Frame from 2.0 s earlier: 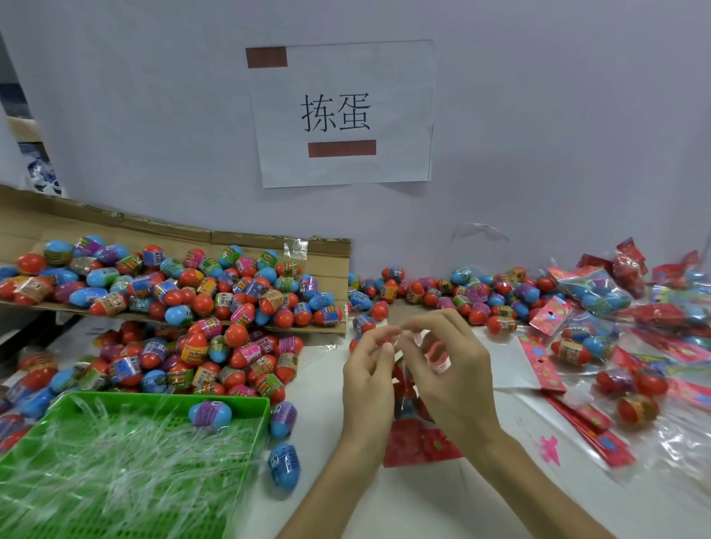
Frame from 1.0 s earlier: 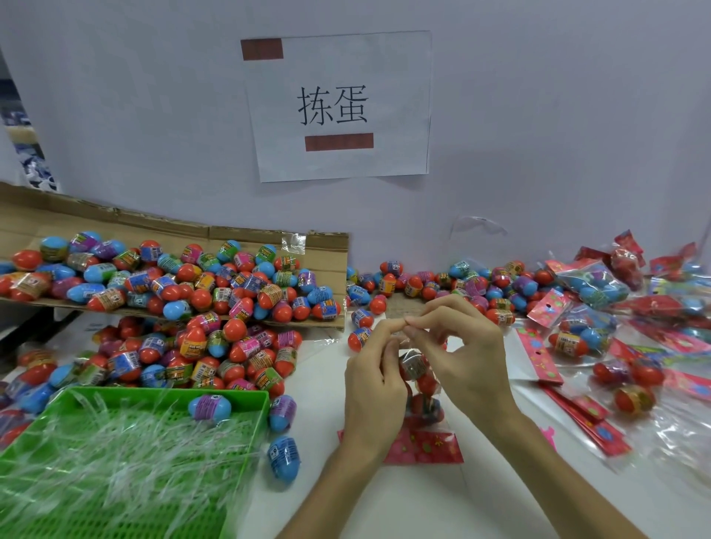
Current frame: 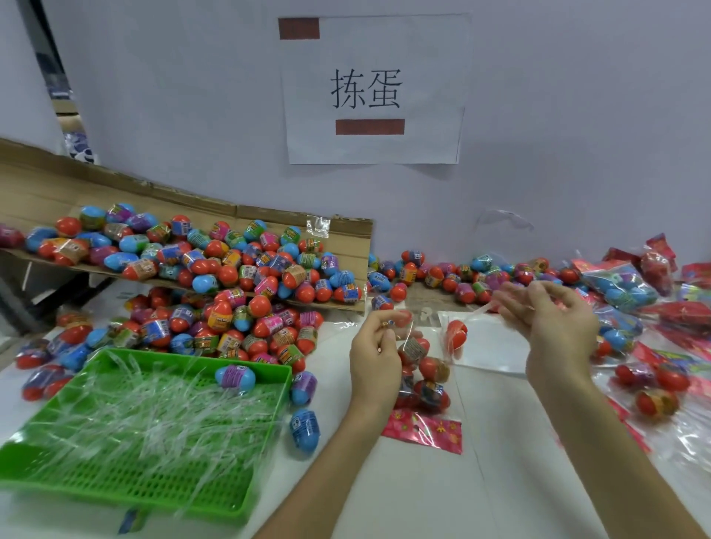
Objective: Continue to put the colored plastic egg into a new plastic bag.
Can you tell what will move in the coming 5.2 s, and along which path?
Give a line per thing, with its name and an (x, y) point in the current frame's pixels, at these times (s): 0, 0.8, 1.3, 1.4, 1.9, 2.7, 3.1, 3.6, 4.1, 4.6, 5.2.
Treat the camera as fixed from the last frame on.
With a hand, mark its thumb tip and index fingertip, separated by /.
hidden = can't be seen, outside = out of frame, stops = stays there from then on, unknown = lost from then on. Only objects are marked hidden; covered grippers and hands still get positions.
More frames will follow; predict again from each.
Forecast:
clear bag of eggs with red header: (424, 386) (425, 383) (425, 381) (425, 380) (419, 377) (423, 368) (424, 367) (428, 362) (434, 358) (434, 354) (441, 365)
clear adhesive backing strip: (475, 312) (185, 442) hidden hidden hidden hidden hidden hidden hidden hidden hidden
left hand: (383, 328)/(408, 315) (382, 330)/(402, 319) (381, 328)/(400, 316) (381, 329)/(400, 317) (380, 327)/(397, 309) (385, 318)/(397, 301) (381, 314)/(391, 299) (407, 317)/(413, 303) (395, 307)/(418, 294) (410, 312)/(421, 288) (407, 326)/(412, 342)
right hand: (534, 284)/(528, 280) (192, 428)/(196, 429) (218, 451)/(214, 448) (236, 466)/(215, 443) (449, 305)/(456, 292) (431, 317)/(431, 314) (443, 316)/(439, 313) (447, 316)/(441, 315) (443, 315)/(436, 301) (458, 314)/(451, 309) (465, 324)/(475, 334)

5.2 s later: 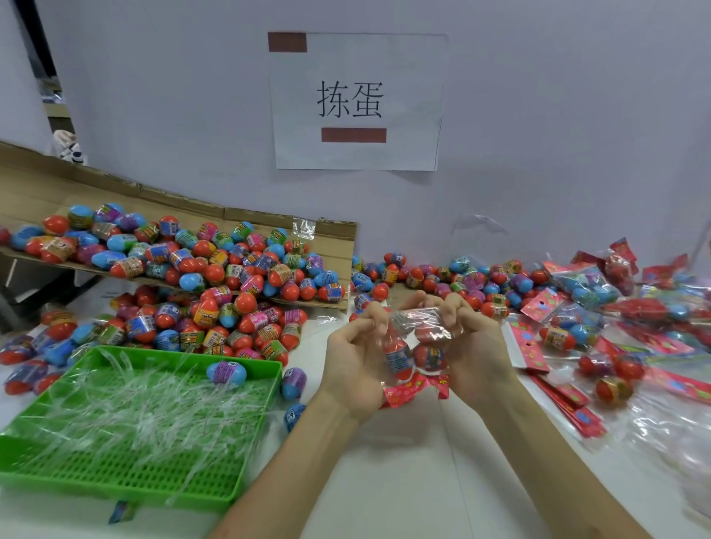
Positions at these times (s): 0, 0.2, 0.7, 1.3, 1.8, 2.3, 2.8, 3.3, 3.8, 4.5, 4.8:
clear bag of eggs with red header: (416, 353) (417, 356) (417, 355) (409, 334) (395, 329) (380, 331) (393, 330) (411, 330) (403, 326) (413, 325) (405, 326)
left hand: (385, 319)/(389, 332) (388, 321)/(389, 333) (422, 334)/(396, 333) (400, 317)/(405, 281) (387, 310)/(365, 314) (373, 311)/(361, 303) (381, 309)/(374, 290) (390, 309)/(394, 311) (379, 302)/(397, 306) (390, 307)/(398, 300) (385, 308)/(394, 303)
right hand: (439, 316)/(447, 324) (441, 316)/(453, 328) (452, 319)/(456, 331) (428, 309)/(418, 291) (441, 322)/(425, 273) (389, 335)/(379, 307) (418, 296)/(413, 288) (414, 302)/(415, 297) (426, 296)/(403, 297) (435, 291)/(410, 295) (433, 298)/(412, 298)

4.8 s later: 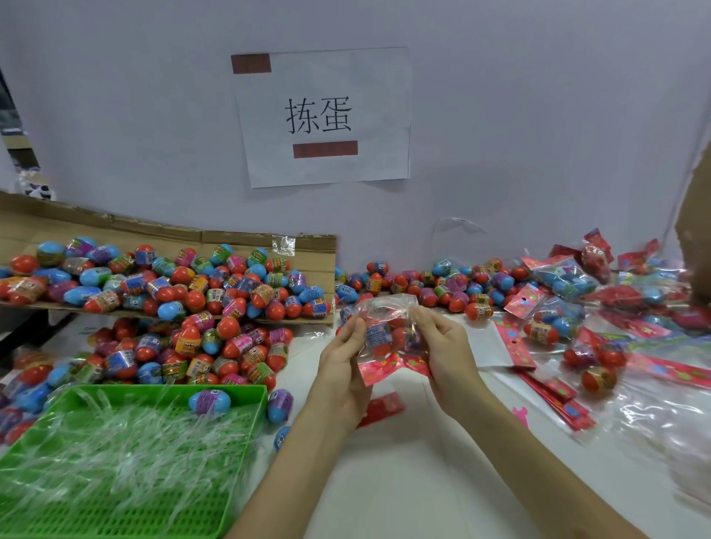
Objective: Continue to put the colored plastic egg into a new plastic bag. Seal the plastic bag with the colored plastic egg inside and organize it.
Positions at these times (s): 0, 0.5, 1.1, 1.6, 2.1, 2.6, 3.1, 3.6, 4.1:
clear bag of eggs with red header: (390, 337) (395, 342) (559, 189) hidden hidden hidden hidden hidden hidden
clear plastic bag with red header: (487, 343) (487, 343) (487, 343) (487, 343) (453, 342) (478, 311) (410, 323) (408, 323) (403, 329)
left hand: (368, 321)/(378, 314) (372, 329)/(377, 317) (354, 330)/(377, 321) (360, 331)/(378, 329) (365, 337)/(381, 334) (365, 340)/(382, 335) (389, 334)/(398, 332) (384, 340)/(389, 336) (391, 340)/(395, 338)
right hand: (416, 306)/(395, 307) (418, 300)/(403, 317) (569, 263)/(557, 250) (441, 341)/(441, 330) (436, 345)/(435, 339) (459, 302)/(456, 297) (406, 328)/(396, 319) (413, 318)/(403, 305) (400, 327)/(390, 319)

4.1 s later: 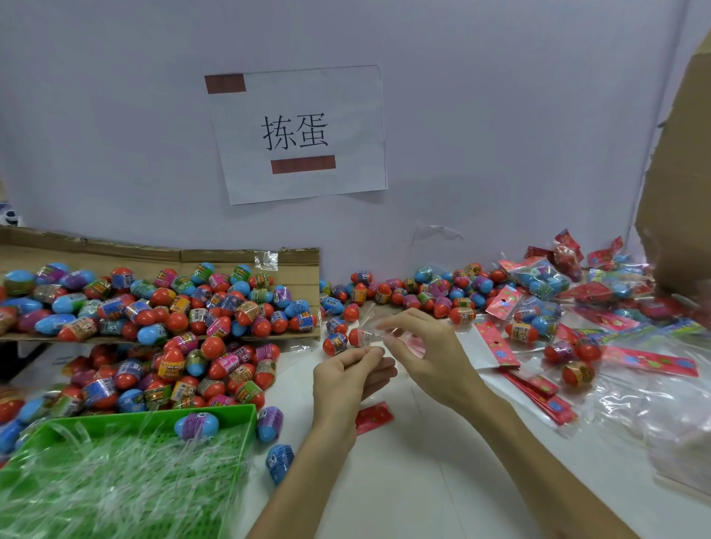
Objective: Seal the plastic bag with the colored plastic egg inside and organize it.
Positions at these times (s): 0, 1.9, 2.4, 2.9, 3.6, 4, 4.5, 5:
clear plastic bag with red header: (387, 338) (284, 372) (291, 353) (368, 429) (334, 363) (317, 347) (332, 346) (331, 342)
red egg with blue label: hidden hidden hidden hidden (447, 309) (399, 327) (382, 340) (360, 353)
bunch of colored plastic eggs: (209, 371) (209, 371) (200, 390) (360, 366) (412, 309) stops
left hand: (378, 349)/(381, 347) (359, 353)/(368, 349) (368, 350)/(379, 352) (418, 391)/(432, 400) (386, 349)/(395, 354) (344, 328)/(349, 330) (356, 326)/(370, 327) (358, 331)/(374, 330)
right hand: (385, 335)/(376, 328) (309, 314)/(309, 292) (113, 401)/(103, 400) (310, 362)/(307, 353) (446, 286)/(429, 304) (389, 340)/(401, 318) (381, 357)/(391, 335) (393, 358)/(368, 335)

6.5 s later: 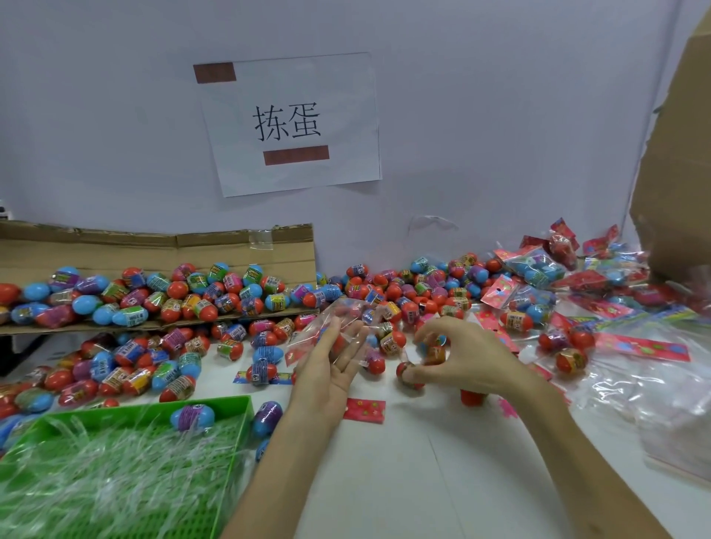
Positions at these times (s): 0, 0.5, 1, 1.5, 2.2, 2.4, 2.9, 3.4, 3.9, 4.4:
clear plastic bag with red header: (330, 331) (328, 329) (350, 322) (354, 323) (330, 324) (332, 325) (334, 322) (323, 322) (327, 322) (338, 326)
red egg with blue label: (337, 346) (336, 343) (341, 337) (343, 333) (335, 334) (334, 334) (328, 333) (315, 331) (321, 330) (327, 333)
red egg with green label: (410, 374) (402, 326) (377, 336) (375, 328) (359, 323) (357, 322) (352, 316) (339, 315) (342, 317) (345, 317)
red egg with orange label: (435, 356) (434, 330) (428, 334) (421, 339) (381, 336) (377, 340) (365, 345) (349, 344) (353, 344) (361, 347)
red egg with brown label: (473, 396) (473, 396) (473, 396) (473, 396) (473, 396) (473, 396) (473, 396) (472, 395) (394, 321) (376, 327)
left hand: (341, 320)/(348, 316) (339, 319)/(345, 315) (358, 320)/(363, 322) (367, 325)/(375, 327) (358, 325)/(370, 325) (359, 325)/(373, 325) (365, 328)/(380, 328) (351, 321)/(362, 319) (354, 321)/(366, 321) (363, 324)/(376, 325)
right hand: (403, 372)/(413, 345) (400, 332)/(398, 314) (380, 343)/(383, 337) (388, 335)/(387, 316) (379, 346)/(381, 319) (380, 349)/(370, 329) (381, 344)/(370, 337) (465, 378)/(461, 370) (394, 334)/(400, 313) (393, 334)/(393, 320)

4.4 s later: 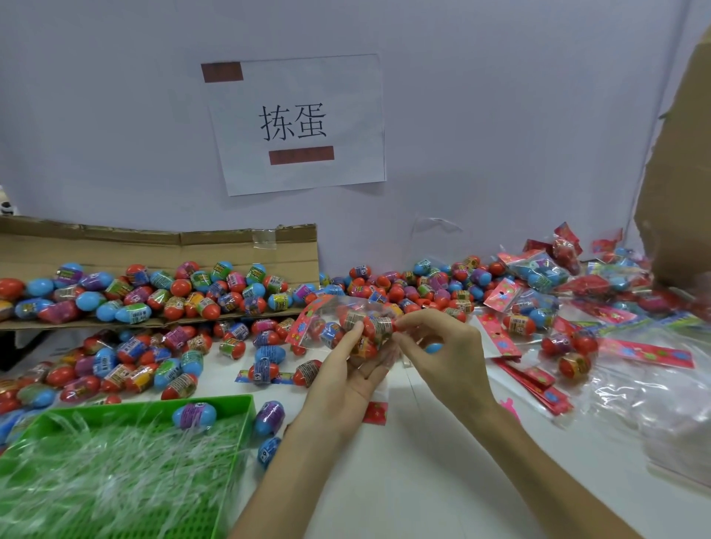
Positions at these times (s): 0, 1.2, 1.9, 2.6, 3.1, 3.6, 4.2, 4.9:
clear plastic bag with red header: (341, 327) (347, 322) (339, 322) (334, 325) (351, 325) (340, 325) (341, 325) (356, 320)
red egg with blue label: (330, 333) (336, 335) (326, 336) (315, 333) (327, 336) (319, 337) (317, 337) (324, 339)
red egg with green label: (349, 318) (348, 315) (334, 311) (321, 308) (335, 313) (324, 310) (322, 307) (326, 312)
red egg with orange label: (364, 348) hidden (344, 334) (338, 337) (343, 334) (344, 338) (344, 337) (343, 331)
red egg with brown label: (380, 328) (373, 322) (357, 313) (347, 309) (362, 314) (352, 311) stops
blue plastic egg: (433, 348) (433, 348) (376, 342) hidden hidden hidden hidden (376, 336)
left hand: (366, 325)/(379, 327) (376, 331)/(394, 329) (364, 327)/(379, 330) (359, 329)/(380, 326) (371, 330)/(390, 325) (371, 336)/(386, 331) (372, 332)/(388, 329) (363, 320)/(391, 318)
right hand: (396, 336)/(397, 322) (392, 340)/(384, 314) (391, 350)/(367, 325) (382, 367)/(366, 346) (379, 371)/(366, 346) (378, 376)/(367, 356) (366, 364)/(367, 345) (388, 341)/(397, 349)

